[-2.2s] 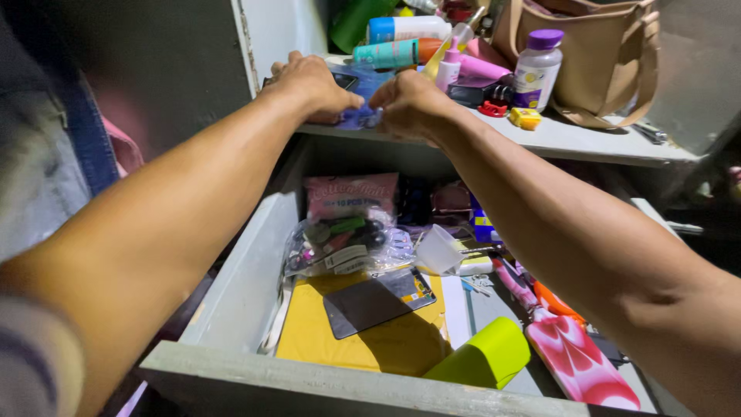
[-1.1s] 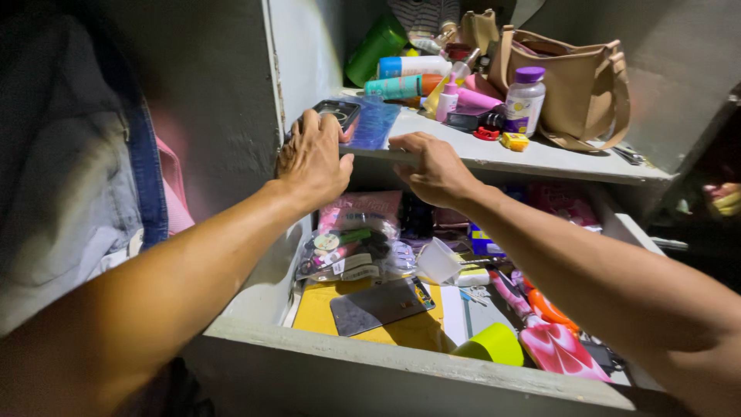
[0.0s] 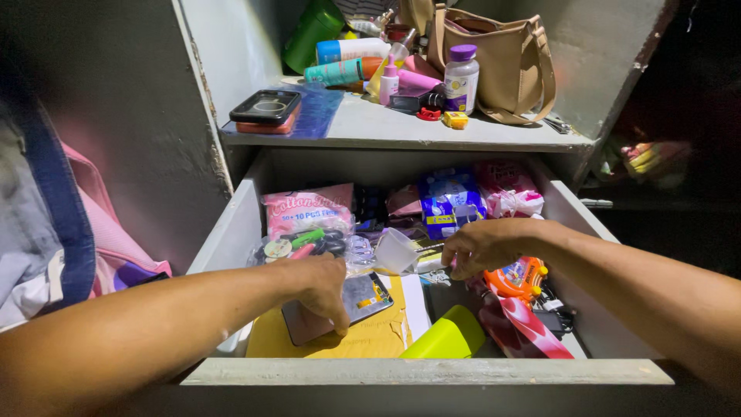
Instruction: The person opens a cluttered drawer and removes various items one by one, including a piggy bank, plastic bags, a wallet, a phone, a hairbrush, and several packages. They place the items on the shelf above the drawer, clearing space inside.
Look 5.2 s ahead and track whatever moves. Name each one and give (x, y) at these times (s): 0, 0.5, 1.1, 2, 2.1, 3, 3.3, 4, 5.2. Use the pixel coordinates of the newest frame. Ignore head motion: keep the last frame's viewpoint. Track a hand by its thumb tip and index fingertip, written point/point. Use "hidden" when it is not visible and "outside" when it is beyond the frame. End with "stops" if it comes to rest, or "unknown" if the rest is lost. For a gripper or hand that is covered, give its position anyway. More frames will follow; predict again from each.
dark phone screen panel: (339, 308) (357, 219) (267, 117) (249, 103) stops
clear plastic bag of small items: (303, 247) (303, 247) (303, 247) (303, 247) (303, 247) (316, 290) (313, 296) (308, 297) (329, 231)
light pink cotton ball pack: (309, 211) (309, 211) (309, 211) (309, 211) (309, 211) (312, 221) (324, 234) (264, 221) (264, 221)
left hand: (342, 336)/(332, 277) (357, 221)/(354, 230) (263, 107)/(270, 130) (289, 236)/(282, 227) (285, 282)/(273, 253) (318, 233)/(306, 195) (344, 266)/(309, 258) (321, 302)/(313, 299) (340, 234)/(343, 242)
right hand: (454, 279)/(449, 268) (402, 261)/(393, 261) (306, 135)/(299, 145) (306, 117)/(300, 122) (338, 155)/(336, 159) (376, 250)/(378, 247) (354, 313)/(376, 324) (336, 310)/(346, 331) (325, 243)/(326, 239)

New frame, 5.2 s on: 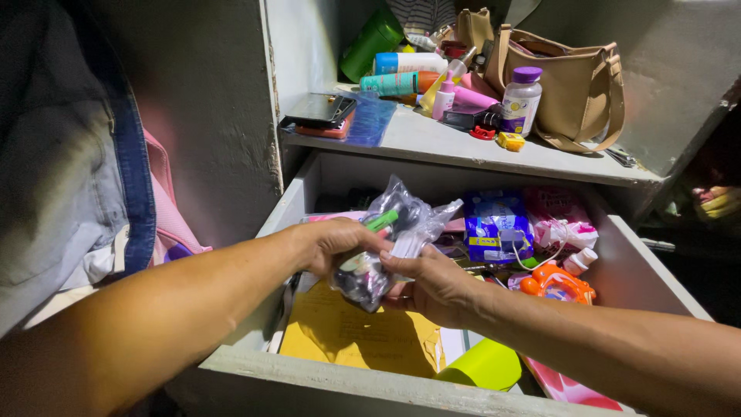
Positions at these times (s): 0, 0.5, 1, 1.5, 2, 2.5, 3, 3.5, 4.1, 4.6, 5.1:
clear plastic bag of small items: (388, 243) (389, 254) (417, 231) (399, 116) (384, 112) stops
light pink cotton ball pack: (336, 219) (342, 232) (359, 255) (367, 215) (366, 209) (372, 218) (380, 199) (432, 191) (348, 84) (325, 101) (325, 101)
left hand: (394, 247)/(394, 255) (351, 238)/(337, 205) (365, 279)/(346, 251) (364, 221)/(357, 223) (362, 215)/(358, 219) (368, 223)/(364, 231) (369, 202)/(374, 216) (420, 206)/(436, 226) (327, 136)/(356, 164) (377, 273)/(366, 264) (402, 338)/(398, 286)
right hand: (381, 254)/(380, 250) (393, 261)/(380, 264) (437, 244)/(402, 226) (411, 109)/(406, 114) (391, 102)/(401, 111) (385, 106)/(408, 120) (450, 130)/(446, 139) (412, 235)/(401, 241) (358, 87)/(352, 94) (454, 199)/(447, 205) (586, 326)/(608, 338)

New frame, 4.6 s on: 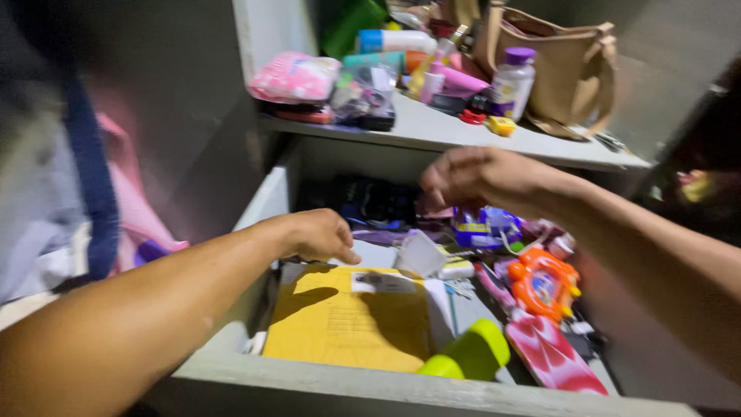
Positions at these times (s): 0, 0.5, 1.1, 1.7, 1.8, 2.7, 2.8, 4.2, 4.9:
pink paddle hairbrush: (534, 337) (534, 337) (554, 348) (557, 342) (569, 340) (574, 352) (569, 352) (546, 345) (542, 365)
green-handled screwdriver: hidden (510, 246) (510, 246) (510, 246) (510, 246) hidden hidden (431, 245) (462, 303)
small translucent plastic cup: (420, 255) (420, 255) (420, 255) (420, 255) (420, 255) (438, 267) (437, 266) (421, 260) (421, 260)
left hand: (359, 263)/(348, 254) (387, 330)/(381, 275) (383, 330)/(380, 276) (374, 323)/(375, 279) (372, 322)/(374, 280) (465, 254)/(462, 245) (463, 256)/(462, 252) (378, 250)/(378, 258) (403, 286)/(401, 300)
right hand: (439, 186)/(431, 191) (570, 309)/(591, 320) (530, 358)/(600, 353) (545, 365)/(562, 350) (555, 358)/(564, 348) (600, 393)/(548, 319) (596, 391)/(546, 319) (568, 400)/(543, 314) (522, 328)/(498, 319)

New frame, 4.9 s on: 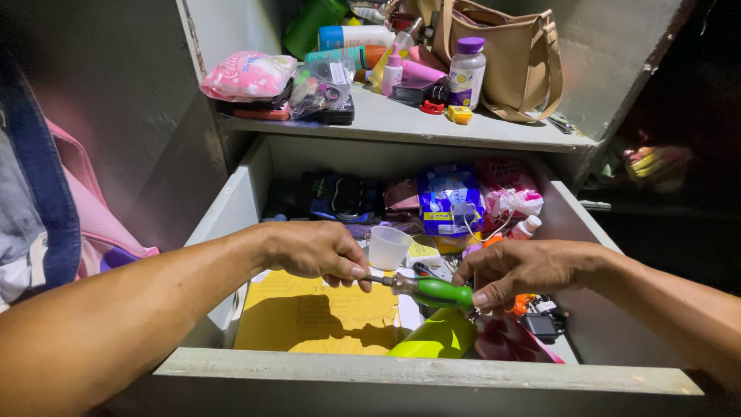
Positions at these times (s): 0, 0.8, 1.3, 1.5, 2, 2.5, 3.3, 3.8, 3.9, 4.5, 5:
pink paddle hairbrush: (500, 337) (500, 337) (500, 337) (500, 337) (500, 337) (500, 337) (500, 337) (500, 337) (500, 337) (500, 337) (520, 334)
green-handled screwdriver: (420, 287) (424, 237) (400, 203) (346, 181) (45, 202) outside outside hidden hidden hidden hidden
left hand: (364, 275)/(364, 289) (348, 207)/(349, 217) (312, 172)/(319, 185) (305, 163)/(306, 187) (112, 207)/(116, 231) outside outside (284, 251)/(281, 219) (319, 264)/(318, 230) (404, 278)/(406, 240) (440, 307)/(441, 291)
right hand: (474, 306)/(456, 300) (473, 245)/(465, 258) (452, 215)/(444, 233) (387, 201)/(383, 229) (66, 260)/(89, 277) outside (47, 315)/(43, 306) (323, 231)/(318, 226) (361, 229)/(358, 221) (495, 238)/(489, 232) (500, 256)/(500, 258)

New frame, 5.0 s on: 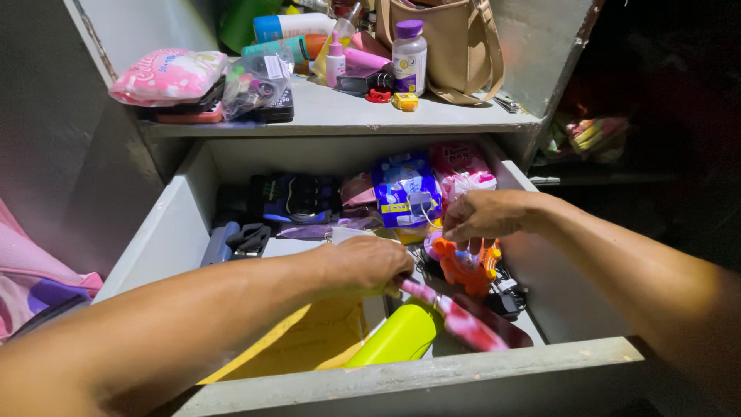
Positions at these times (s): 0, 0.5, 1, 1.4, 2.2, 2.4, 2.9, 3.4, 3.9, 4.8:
pink paddle hairbrush: (461, 317) (410, 230) (405, 163) (359, 78) (331, 96) stops
blue sanitary pad pack: (406, 191) (406, 191) (406, 191) (406, 191) (406, 191) (406, 191) (406, 191) (425, 199) (424, 207) (426, 226)
left hand: (394, 297)/(394, 281) (337, 213)/(327, 240) (335, 192)/(340, 214) (360, 157)/(368, 162) (353, 108)/(366, 131) (354, 141)/(373, 158) (418, 230)/(406, 171) (424, 181)/(409, 178) (432, 215)/(406, 197) (434, 232)/(409, 204)
right hand: (446, 240)/(448, 241) (442, 210)/(432, 215) (454, 152)/(441, 153) (456, 142)/(436, 134) (480, 171)/(475, 169) (485, 198)/(481, 198) (469, 233)/(466, 226) (476, 201)/(491, 168) (468, 192)/(478, 171) (467, 193)/(479, 189)

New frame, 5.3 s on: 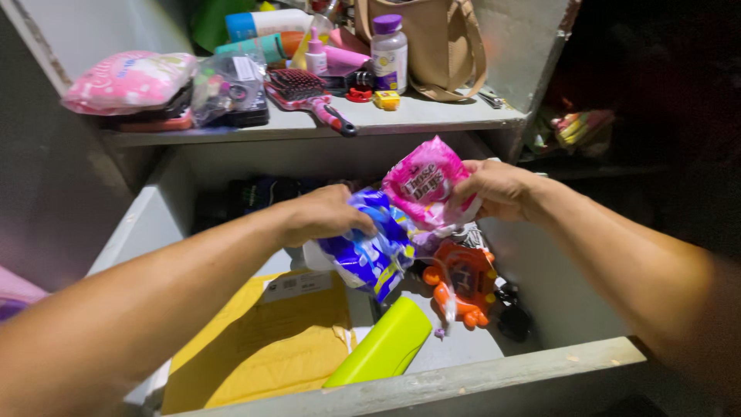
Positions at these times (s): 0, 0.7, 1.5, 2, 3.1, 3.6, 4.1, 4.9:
blue sanitary pad pack: (370, 243) (322, 242) (317, 279) (324, 270) (299, 300) stops
hot pink sanitary pad pack: (431, 185) (410, 174) (346, 233) (278, 287) (259, 355) stops
short white cable: (442, 276) hidden hidden hidden (362, 270) (360, 222) (379, 201) (452, 218)
left hand: (375, 232)/(361, 228) (318, 212)/(331, 217) (329, 182)/(359, 199) (262, 276)/(307, 240) (336, 288)/(356, 259) (355, 206)/(351, 226) (325, 181)/(342, 182) (290, 347)/(334, 249)
right hand: (449, 199)/(436, 183) (443, 166)/(424, 167) (377, 206)/(373, 205) (407, 238)/(404, 233) (371, 282)/(376, 286) (376, 224)/(372, 232) (404, 223)/(408, 232) (472, 208)/(469, 200)

